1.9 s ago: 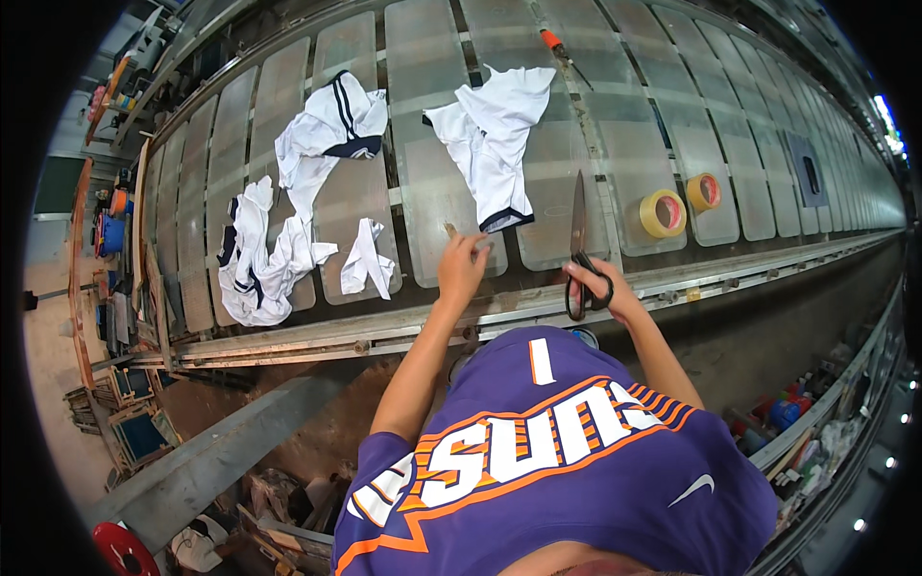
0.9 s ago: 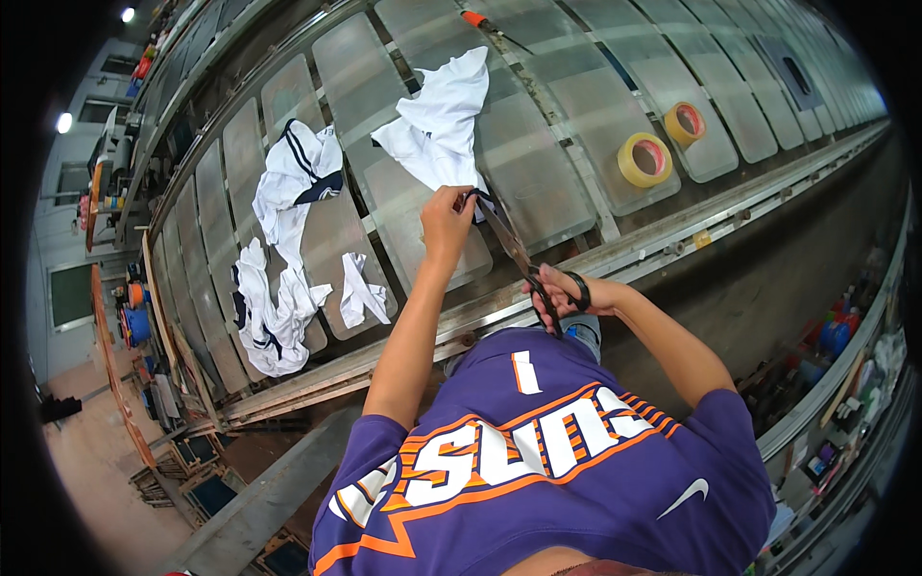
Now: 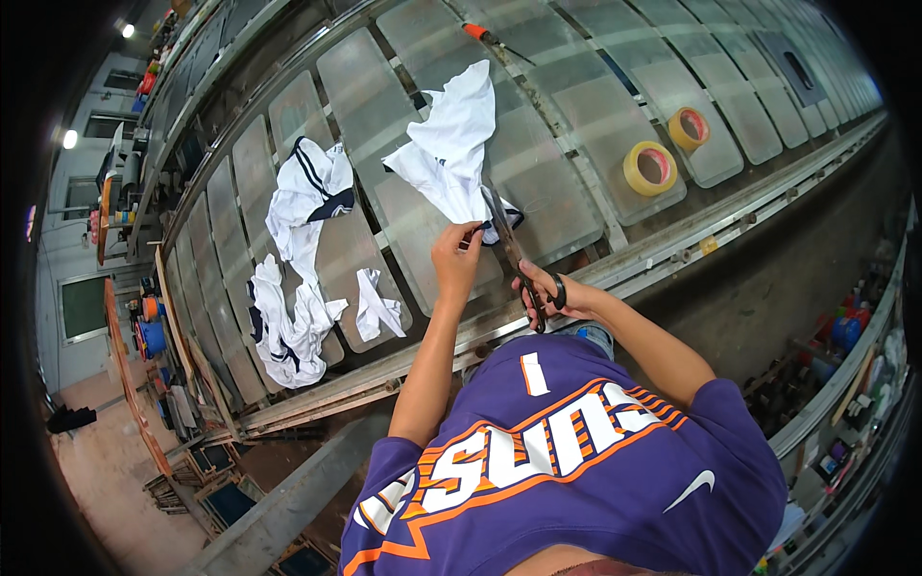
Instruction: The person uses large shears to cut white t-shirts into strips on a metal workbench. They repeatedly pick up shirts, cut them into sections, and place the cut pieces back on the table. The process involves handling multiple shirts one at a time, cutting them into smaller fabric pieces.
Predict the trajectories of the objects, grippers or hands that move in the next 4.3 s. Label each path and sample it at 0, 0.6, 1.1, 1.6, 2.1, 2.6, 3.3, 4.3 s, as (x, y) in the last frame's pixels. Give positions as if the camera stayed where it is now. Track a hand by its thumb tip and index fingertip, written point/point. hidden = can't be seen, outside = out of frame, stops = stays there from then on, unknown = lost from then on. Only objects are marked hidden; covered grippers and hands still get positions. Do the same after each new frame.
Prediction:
large black-handled shears: (514, 259) (508, 244) (498, 231) (521, 245) (570, 200) (466, 55) (494, 94) (543, 136)
white t-shirt with blue lettering: (451, 156) (464, 156) (458, 164) (452, 198) (469, 212) (439, 202) (350, 155) (433, 217)
left hand: (478, 232)/(477, 224) (485, 245)/(485, 236) (484, 252)/(483, 245) (409, 275)/(405, 268) (424, 188)/(414, 187) (368, 143)/(365, 151) (434, 277)/(432, 271) (316, 213)/(319, 216)
right hand: (525, 261)/(518, 292) (515, 236)/(502, 271) (500, 250)/(510, 267) (541, 283)/(534, 277) (567, 242)/(574, 209) (472, 84)/(485, 74) (490, 141)/(501, 122) (548, 174)/(562, 152)

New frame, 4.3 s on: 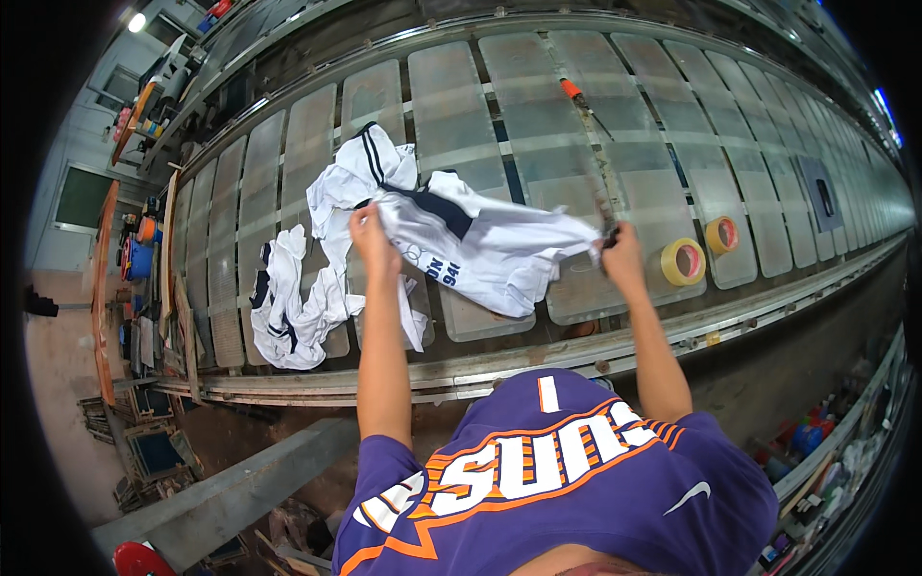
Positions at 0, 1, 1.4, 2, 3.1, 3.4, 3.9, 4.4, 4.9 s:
large black-handled shears: (604, 206) (613, 346) (596, 386) (557, 385) (542, 358) (540, 369) (544, 328) (562, 300) (577, 260)
white t-shirt with blue lettering: (487, 248) (538, 282) (549, 294) (553, 294) (547, 296) (545, 295) (533, 305) (531, 300) (503, 306)
left hand: (373, 203)/(374, 207) (505, 320)/(504, 307) (487, 266)/(485, 265) (525, 361)/(529, 353) (505, 349)/(510, 343) (508, 360)/(512, 355) (495, 378)/(496, 379) (421, 346)/(427, 340) (399, 340)/(402, 341)
right hand: (598, 241)/(615, 225) (626, 402)/(619, 374) (624, 405)/(596, 419) (577, 398)/(547, 417) (546, 385)/(531, 382) (536, 375)/(534, 389) (549, 343)/(529, 351) (559, 318)/(545, 333) (575, 311)/(591, 276)

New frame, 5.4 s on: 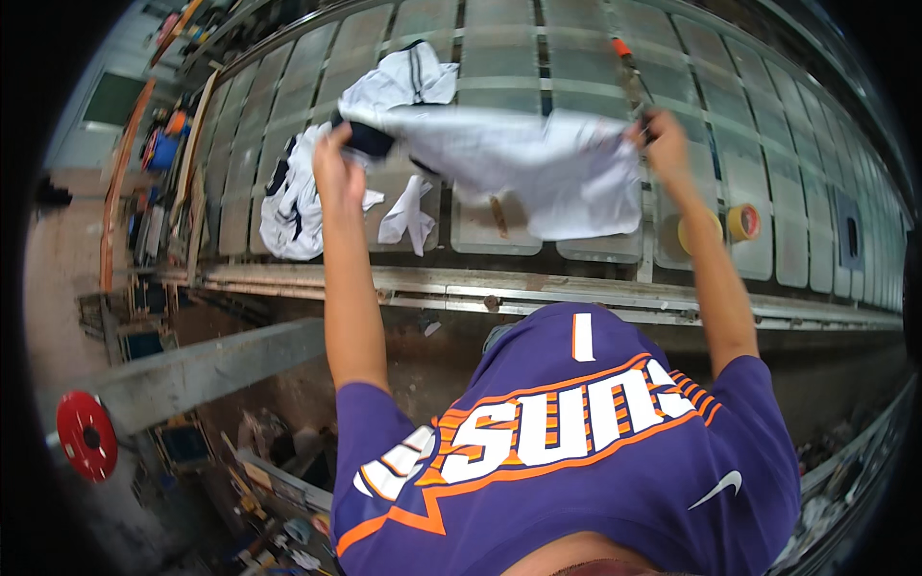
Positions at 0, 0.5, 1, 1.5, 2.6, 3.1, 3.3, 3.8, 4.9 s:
large black-handled shears: (638, 108) (757, 112) (645, 242) (660, 255) (625, 294) (600, 252) (598, 245) (588, 230) (573, 203)
white t-shirt with blue lettering: (519, 161) (544, 91) (580, 187) (595, 167) (588, 190) (579, 187) (578, 186) (583, 183) (603, 175)
left hand: (346, 128)/(339, 121) (369, 167)/(358, 141) (491, 172)/(482, 151) (484, 257)/(487, 246) (573, 243)/(576, 236) (574, 246)/(579, 238) (573, 241)/(579, 235) (573, 251)/(577, 244) (560, 268)/(566, 263)
right hand: (626, 130)/(643, 119) (726, 143)/(733, 126) (638, 285)/(641, 269) (655, 304)/(657, 284) (642, 323)/(637, 340) (601, 272)/(611, 292) (604, 267)/(606, 287) (588, 242)/(592, 263) (573, 212)/(581, 232)

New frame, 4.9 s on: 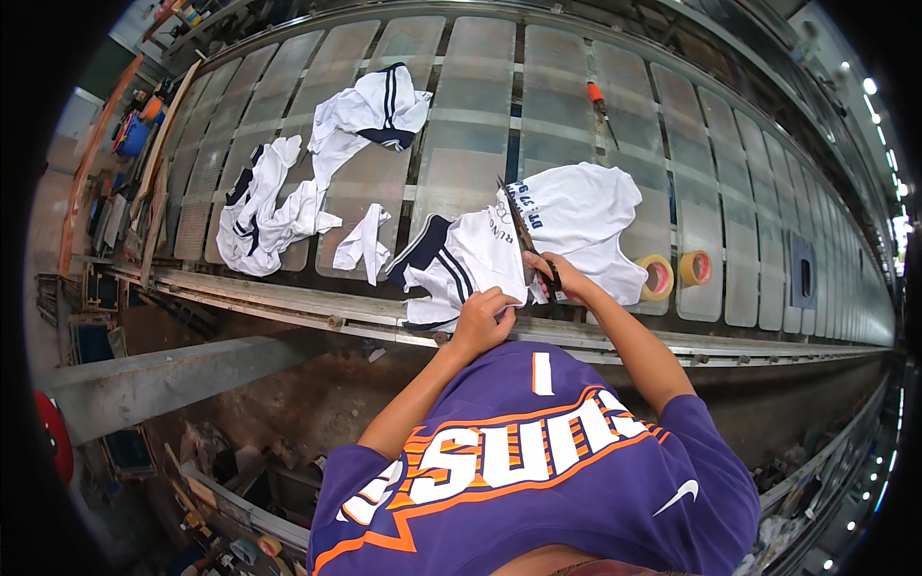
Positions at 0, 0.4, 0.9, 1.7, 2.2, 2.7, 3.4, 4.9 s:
large black-handled shears: (527, 245) (539, 220) (496, 174) (626, 51) (586, 191) (477, 235) (469, 239) (388, 279)
white t-shirt with blue lettering: (562, 223) (585, 231) stops
white shirt section with navy collar and stripes: hidden (454, 271) (430, 224) (587, 199) (461, 215) (419, 81) (433, 157) (362, 269)
left hand: (510, 309)/(516, 305) (484, 299)/(479, 292) (391, 159)/(398, 161) (553, 264)/(558, 227) (428, 187)/(428, 204) (412, 82)/(408, 64) (435, 158)/(423, 155) (356, 245)/(361, 244)
right hand: (526, 253)/(533, 273) (528, 255)/(533, 249) (486, 248)/(490, 211) (614, 103)/(611, 70) (578, 219)/(568, 214) (489, 284)/(465, 275) (468, 288)/(462, 277) (387, 307)/(403, 308)

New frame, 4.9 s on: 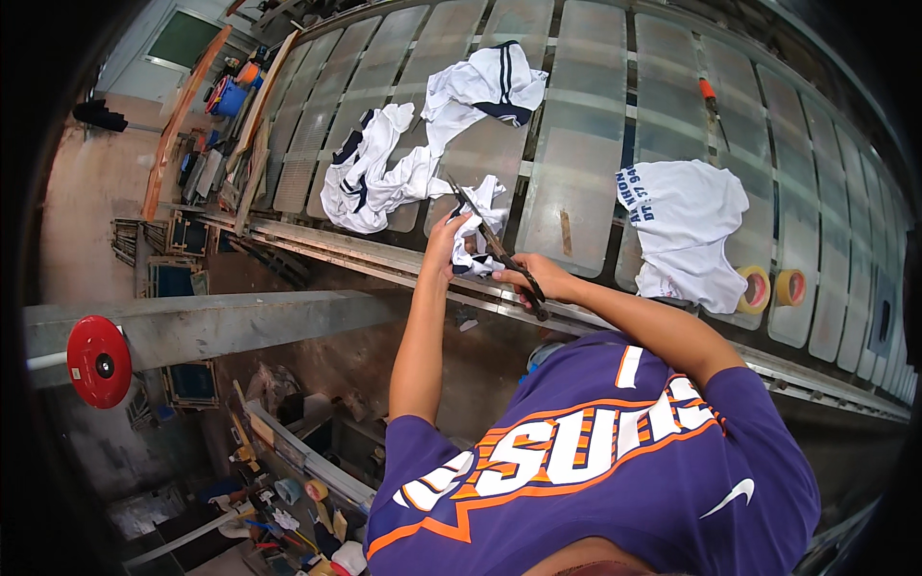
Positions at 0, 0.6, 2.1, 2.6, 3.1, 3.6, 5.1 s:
large black-handled shears: (498, 251) (503, 236) (571, 207) (567, 218) (542, 222) (526, 254) (513, 244)
white shirt section with navy collar and stripes: (473, 238) (461, 225) (521, 160) (514, 179) (466, 194) (406, 179) (475, 212)
left hand: (469, 214)/(473, 213) (443, 202)/(453, 204) (568, 148)/(555, 152) (550, 182)/(537, 188) (470, 194)/(471, 177) (416, 173)/(409, 157) (473, 191)/(458, 177)
right hand: (494, 277)/(509, 281) (499, 259)/(513, 264) (566, 272)/(564, 240) (562, 266)/(566, 258) (539, 262)/(540, 249) (535, 300)/(535, 291) (523, 278)/(527, 291)

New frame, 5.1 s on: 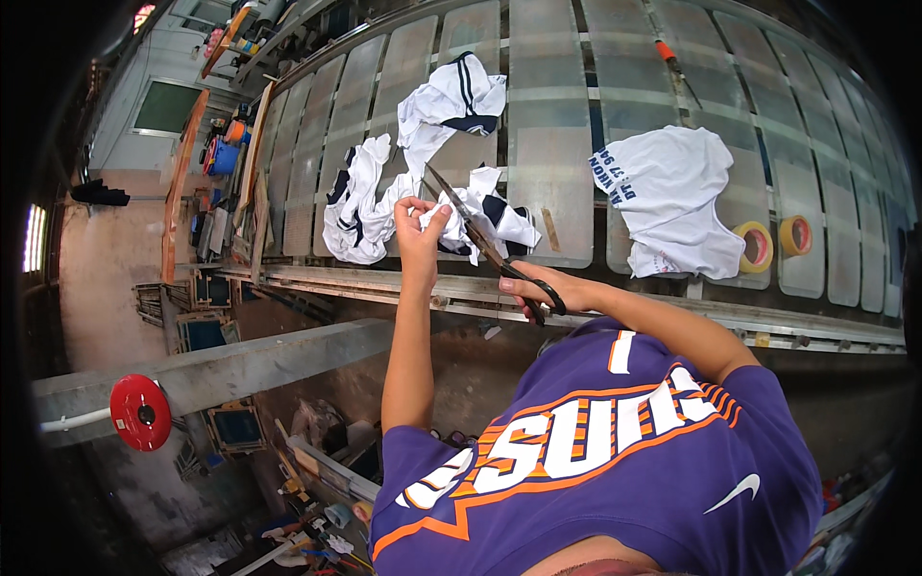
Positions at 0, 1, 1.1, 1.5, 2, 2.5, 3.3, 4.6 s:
large black-handled shears: (490, 252) (688, 239) (697, 246) (739, 295) (754, 319) (739, 318) (743, 249) (749, 282)
white t-shirt with blue lettering: (670, 199) (670, 199) (670, 199) (670, 199) (670, 199) (670, 199) (674, 210) (631, 173)
white shirt section with navy collar and stripes: (461, 226) (491, 215) (489, 217) (523, 75) (569, 103) stops
small white fabric offcut: hidden hidden hidden (491, 157) (491, 157) (497, 121) hidden hidden
left hand: (446, 210)/(432, 199) (498, 229)/(472, 211) (493, 228)/(471, 210) (527, 90)/(492, 72) (604, 179)/(596, 166) (472, 134)/(468, 136) (690, 156)/(695, 129) (589, 228)/(584, 207)
right hand: (502, 283)/(514, 294) (687, 259)/(666, 261) (696, 267)/(675, 269) (730, 318)/(712, 313) (717, 353)/(727, 340) (715, 350)/(725, 339) (715, 273)/(746, 274) (729, 314)/(735, 303)

